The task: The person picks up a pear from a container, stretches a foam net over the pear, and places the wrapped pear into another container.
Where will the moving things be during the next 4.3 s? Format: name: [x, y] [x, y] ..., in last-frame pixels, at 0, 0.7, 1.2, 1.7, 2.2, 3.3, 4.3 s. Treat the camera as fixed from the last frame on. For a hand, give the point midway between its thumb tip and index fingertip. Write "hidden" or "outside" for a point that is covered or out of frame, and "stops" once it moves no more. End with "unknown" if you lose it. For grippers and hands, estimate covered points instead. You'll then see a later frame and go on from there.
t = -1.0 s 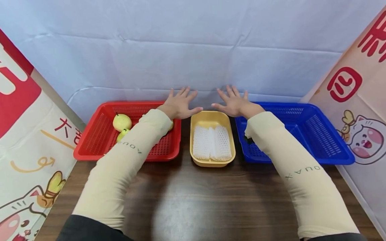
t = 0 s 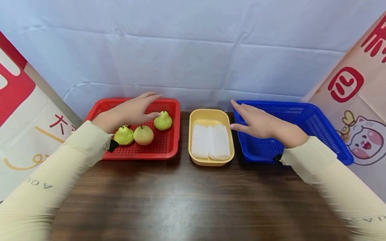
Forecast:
left hand: [166, 106] [125, 115] [104, 125] [114, 125] [127, 123] [132, 133] [132, 135]
right hand: [235, 113] [248, 130] [252, 144] [250, 151] stops

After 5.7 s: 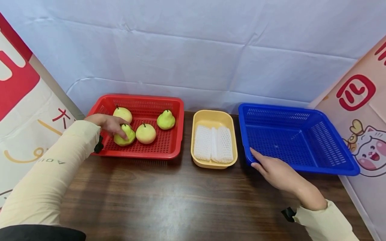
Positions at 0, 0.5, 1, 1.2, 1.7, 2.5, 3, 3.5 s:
green pear: [124, 135] [120, 128] [113, 121] [111, 118] [117, 117] [138, 123] [155, 133] [176, 146]
left hand: [133, 133] [131, 126] [122, 120] [121, 118] [127, 116] [149, 123] [166, 132] [187, 145]

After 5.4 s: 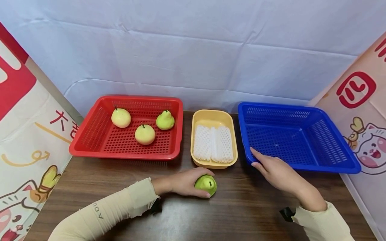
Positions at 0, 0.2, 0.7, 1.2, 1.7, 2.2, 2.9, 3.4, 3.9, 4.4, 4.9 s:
left hand: [216, 185] [217, 185] [218, 183] [218, 184] [213, 182] [204, 181] [191, 176] [183, 156] [179, 150] [178, 154] [179, 155]

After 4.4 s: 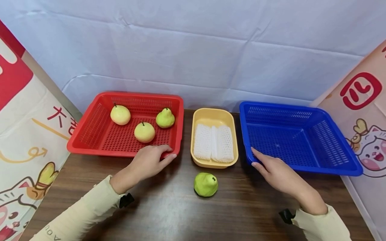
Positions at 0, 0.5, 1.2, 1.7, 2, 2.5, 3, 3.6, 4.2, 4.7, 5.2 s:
white foam net sleeve: [224, 143] [224, 143] [224, 143] [224, 143] [224, 143] [224, 143] [224, 140] [227, 135] [231, 129] [233, 123] [229, 122]
right hand: [255, 155] [255, 153] [240, 148] [233, 153] [234, 156] [232, 155] [235, 152] [240, 144] [247, 138] [254, 133] [251, 134]

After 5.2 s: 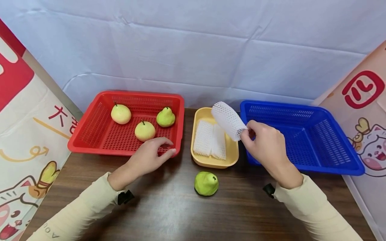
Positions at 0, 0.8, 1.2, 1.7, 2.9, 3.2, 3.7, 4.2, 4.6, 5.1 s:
white foam net sleeve: [229, 121] [212, 132] [207, 137] [205, 140] [216, 137] [215, 136] [219, 137] [215, 137] [215, 133] [213, 124]
left hand: [179, 147] [192, 124] [193, 131] [193, 136] [199, 133] [217, 145] [216, 142] [212, 139] [204, 136] [201, 132]
right hand: [252, 134] [241, 146] [236, 149] [230, 150] [237, 148] [236, 148] [236, 150] [232, 153] [234, 151] [231, 142]

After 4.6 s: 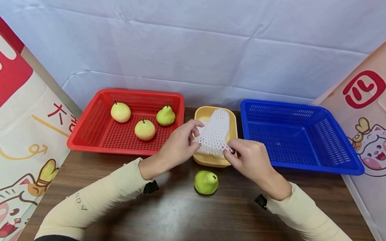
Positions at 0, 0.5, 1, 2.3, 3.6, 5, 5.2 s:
white foam net sleeve: [215, 133] [214, 123] [214, 122] [215, 159] [213, 165] [210, 177] [209, 176]
left hand: [204, 135] [201, 131] [199, 133] [200, 168] [201, 175] [198, 181] [198, 186]
right hand: [234, 150] [231, 141] [233, 140] [234, 169] [230, 174] [227, 183] [227, 182]

